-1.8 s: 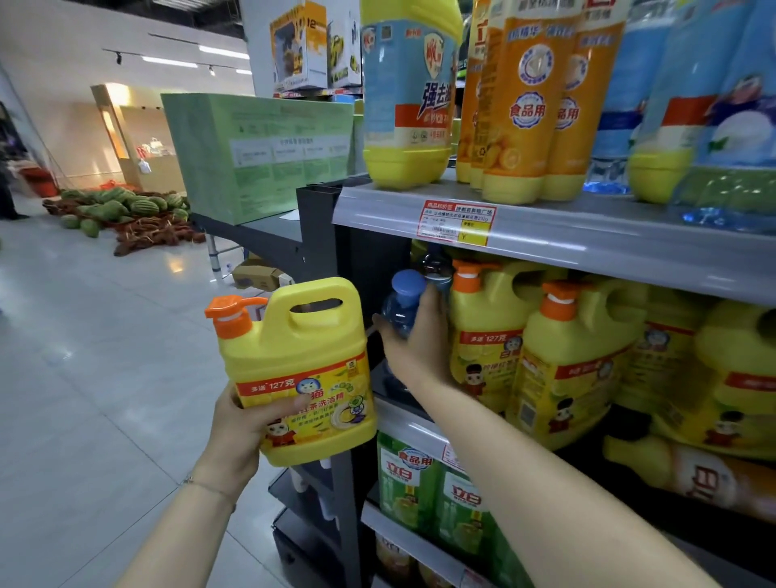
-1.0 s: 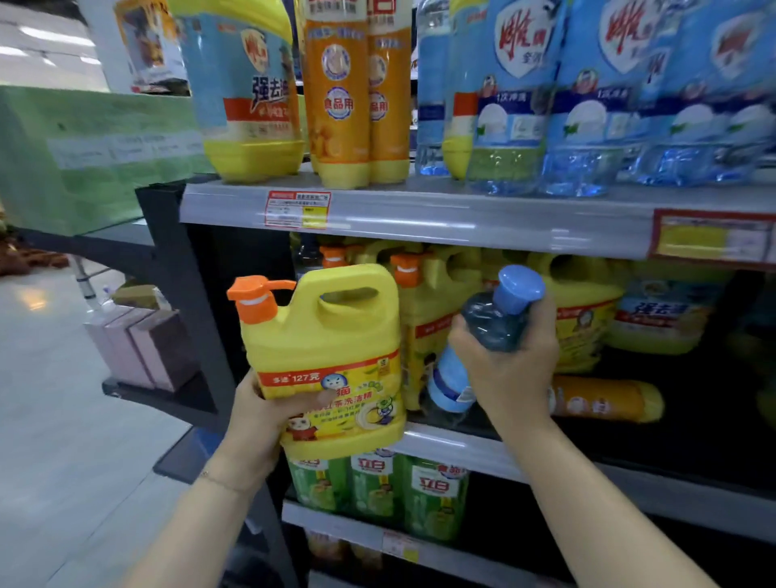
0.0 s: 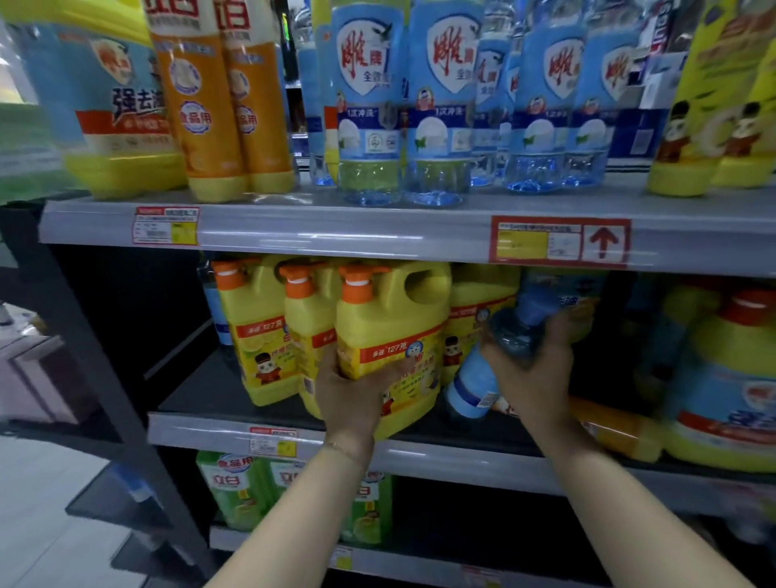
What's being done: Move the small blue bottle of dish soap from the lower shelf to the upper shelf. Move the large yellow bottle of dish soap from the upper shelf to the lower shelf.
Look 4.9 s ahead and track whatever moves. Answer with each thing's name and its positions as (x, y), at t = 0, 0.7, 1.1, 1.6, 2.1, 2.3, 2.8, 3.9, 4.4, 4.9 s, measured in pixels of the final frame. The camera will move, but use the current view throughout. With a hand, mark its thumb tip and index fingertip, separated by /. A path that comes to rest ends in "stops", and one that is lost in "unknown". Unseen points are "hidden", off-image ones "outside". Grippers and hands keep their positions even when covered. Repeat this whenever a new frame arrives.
small blue dish soap bottle: (497, 354) (473, 346) (459, 344) (450, 348) (444, 319) (458, 184) (562, 5) (541, 103) stops
orange dish soap bottle with yellow cap: (606, 428) (606, 428) (606, 428) (540, 377) (597, 330) (679, 187) outside outside outside (144, 62)
left hand: (414, 360)/(367, 333) (453, 368)/(415, 331) (482, 378)/(448, 337) (477, 378)/(452, 328) (486, 365)/(451, 290) (510, 233)/(471, 165) outside (265, 51)/outside (134, 52)/outside (184, 110)/(144, 77)
right hand: (480, 335)/(512, 313) (448, 338)/(475, 299) (505, 329)/(499, 323) (525, 404)/(535, 363) (546, 357)/(581, 294) (606, 202)/(634, 159) outside outside (127, 30)/(147, 52) (164, 67)/(188, 86)

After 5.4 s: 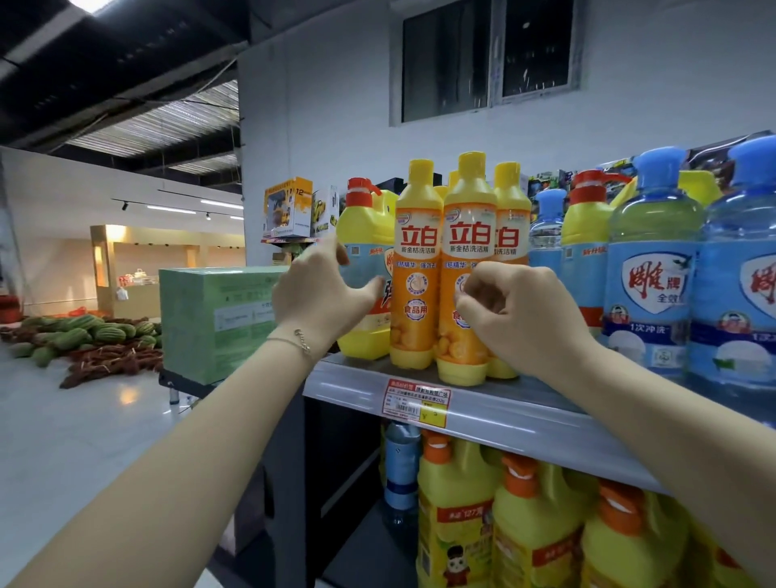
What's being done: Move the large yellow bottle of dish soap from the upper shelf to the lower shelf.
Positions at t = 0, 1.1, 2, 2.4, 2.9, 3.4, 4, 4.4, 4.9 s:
large yellow jug with blue label: (367, 269) (263, 251) outside outside outside outside outside outside hidden
small blue dish soap bottle: (401, 473) (401, 473) (401, 473) (401, 473) (401, 473) (401, 473) (401, 473) (401, 473) (403, 452)
left hand: (386, 275)/(347, 263) (258, 291)/(229, 267) outside outside outside outside outside/(537, 559) (435, 539)/(433, 520) (423, 471)/(396, 440)
right hand: (451, 291)/(459, 303) (323, 309)/(344, 256) outside/(706, 586) outside outside outside outside outside/(472, 570) (436, 575)/(426, 538)

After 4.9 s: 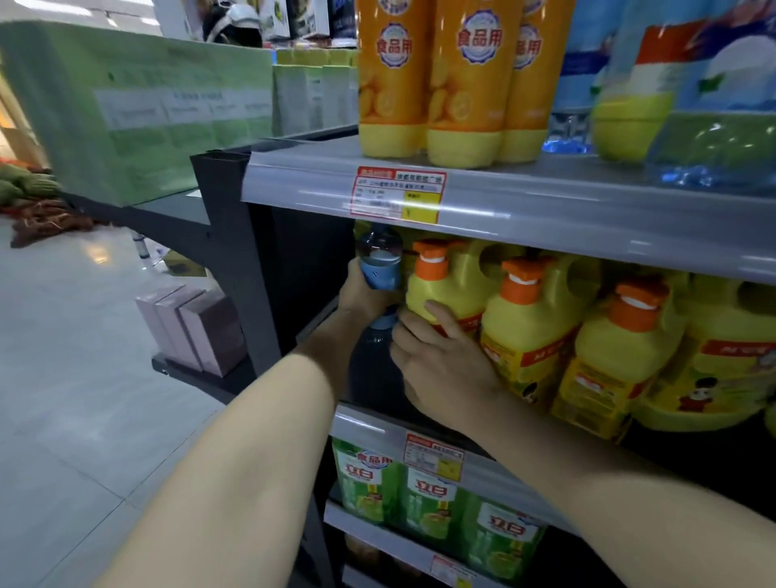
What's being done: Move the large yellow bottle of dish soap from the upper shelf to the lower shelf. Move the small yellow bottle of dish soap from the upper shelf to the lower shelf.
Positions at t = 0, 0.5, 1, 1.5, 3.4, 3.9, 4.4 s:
small blue dish soap bottle: (381, 276) (354, 294) (344, 320) (326, 322) (347, 324) (296, 336) (286, 185)
small yellow bottle with orange cap: hidden (425, 269) (425, 269) (425, 269) (383, 274) (359, 307) hidden
yellow pump jug with red and yellow label: (446, 297) (456, 304) (462, 319) (458, 362) stops
left hand: (404, 294)/(373, 266) (379, 308)/(355, 296) (371, 343)/(354, 321) (359, 339)/(342, 323) (371, 346)/(357, 319) (334, 368)/(325, 340) (383, 208)/(366, 149)
right hand: (417, 380)/(407, 350) (412, 355)/(415, 356) (427, 369)/(434, 356) (397, 347)/(394, 285) (394, 288)/(401, 278) (329, 335)/(358, 288) (459, 220)/(568, 119)

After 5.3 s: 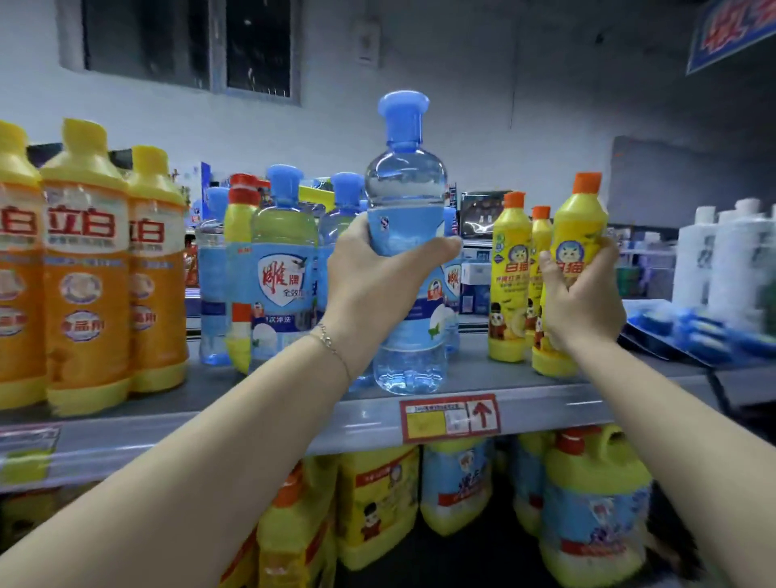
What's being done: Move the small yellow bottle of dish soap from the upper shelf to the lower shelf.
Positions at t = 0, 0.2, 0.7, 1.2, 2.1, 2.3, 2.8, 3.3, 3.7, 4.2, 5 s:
small blue dish soap bottle: (407, 245) (421, 249) (441, 271) (459, 288) stops
small yellow bottle with orange cap: (570, 276) (549, 281) (556, 284) stops
large yellow jug with blue label: (240, 273) (240, 273) (240, 273) (240, 273) (240, 273) (240, 273) (271, 273) (260, 263) (209, 216) (97, 398) outside
small blue dish soap bottle: (284, 273) (284, 273) (284, 273) (284, 273) (284, 273) (305, 278) (331, 282) (331, 284) (331, 281) (327, 323) (327, 323)
left hand: (459, 240)/(424, 223) (473, 238)/(439, 227) (490, 256)/(451, 249) (504, 267)/(433, 231) (273, 348)/(271, 316) (261, 309)/(218, 279) (299, 306)/(251, 289) (297, 296)/(223, 273) (265, 253)/(171, 217) (77, 403)/(76, 362) outside/(342, 543)
right hand: (549, 246)/(593, 238) (529, 253)/(564, 243) (520, 269)/(565, 230) (441, 332)/(482, 245) (255, 312)/(260, 316) (269, 339)/(280, 328) (290, 353)/(293, 321) (290, 352)/(297, 311) (295, 338)/(299, 298) (197, 403)/(214, 332) outside/(427, 506)

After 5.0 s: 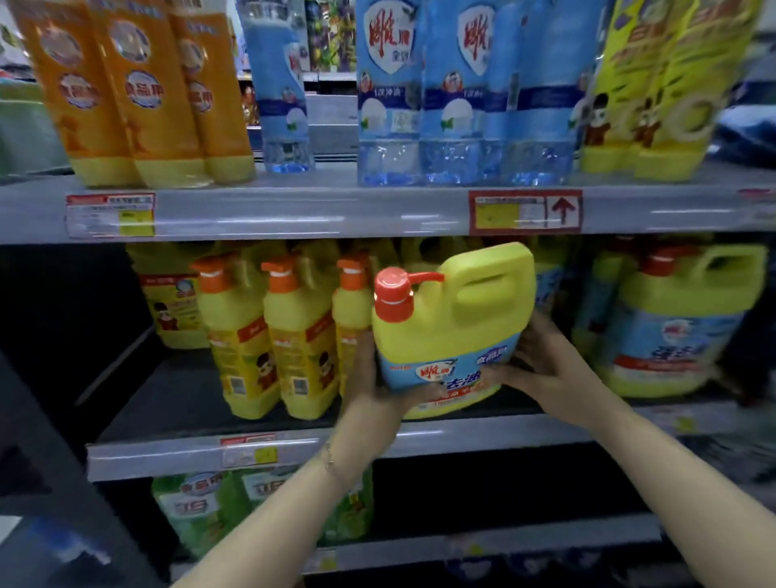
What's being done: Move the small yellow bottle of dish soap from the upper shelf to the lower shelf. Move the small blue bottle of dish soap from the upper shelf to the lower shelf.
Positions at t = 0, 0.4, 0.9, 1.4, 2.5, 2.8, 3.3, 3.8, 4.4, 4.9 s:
large yellow jug with blue label: (451, 330) (507, 309) (548, 298) (539, 305) stops
yellow pump jug with red and yellow label: (239, 337) (239, 337) (239, 337) (239, 337) (142, 325) (169, 320) (111, 255) stops
yellow pump jug with red and yellow label: (302, 337) (302, 337) (302, 337) (302, 337) (302, 337) (302, 337) (302, 337) (282, 329) (183, 334) (183, 334)
left hand: (440, 389)/(404, 323) (509, 338)/(471, 303) (515, 336)/(491, 295) (291, 374)/(272, 360) (147, 337)/(99, 330) (159, 354)/(120, 313) (262, 342)/(223, 308) (275, 369)/(250, 326) (202, 382)/(169, 367) (363, 354)/(317, 319)
right hand: (482, 364)/(487, 303) (524, 341)/(521, 308) (526, 353)/(536, 310) (326, 395)/(311, 378) (239, 405)/(231, 379) (243, 406)/(238, 384) (289, 390)/(286, 384) (323, 371)/(322, 373) (313, 364)/(309, 362) (386, 348)/(392, 311)

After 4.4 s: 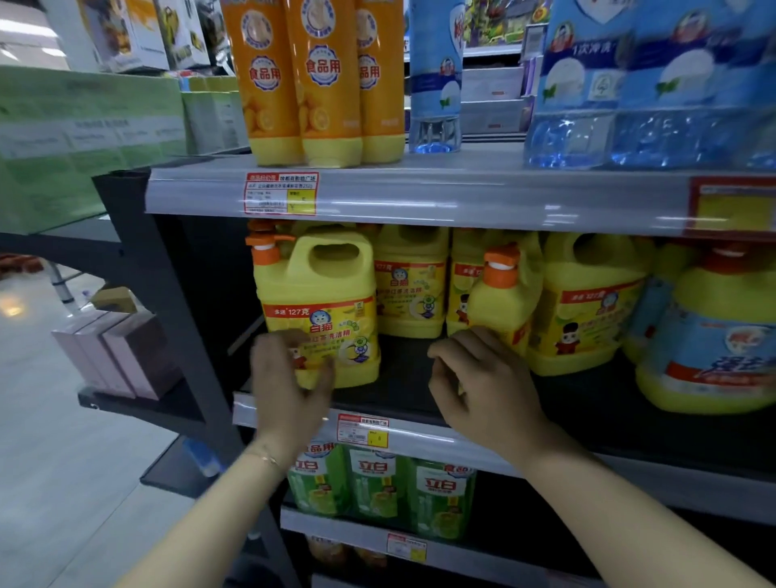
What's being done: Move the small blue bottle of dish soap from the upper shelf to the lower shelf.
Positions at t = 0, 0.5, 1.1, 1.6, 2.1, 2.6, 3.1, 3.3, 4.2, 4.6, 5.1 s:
yellow pump jug with red and yellow label: (503, 309) (486, 318) (435, 306) (391, 298) stops
yellow pump jug with red and yellow label: (319, 309) (319, 309) (317, 304) (286, 298) stops
yellow pump jug with red and yellow label: (587, 306) (587, 306) (587, 306) (587, 306) (587, 306) (587, 300) (513, 309) (498, 303) (534, 295) stops
left hand: (331, 358)/(306, 339) (489, 357)/(444, 312) (384, 358)/(293, 295) (335, 357)/(248, 280) (409, 365)/(403, 326) (576, 339)/(545, 311) (482, 342)/(456, 289) (465, 347)/(464, 285) (661, 342)/(666, 310) outside outside
right hand: (442, 362)/(436, 357) (519, 356)/(535, 316) (430, 365)/(449, 327) (392, 350)/(425, 317) (438, 329)/(458, 308) (576, 335)/(584, 321) (523, 348)/(548, 328) (501, 339)/(530, 326) (696, 333)/(700, 323) outside outside

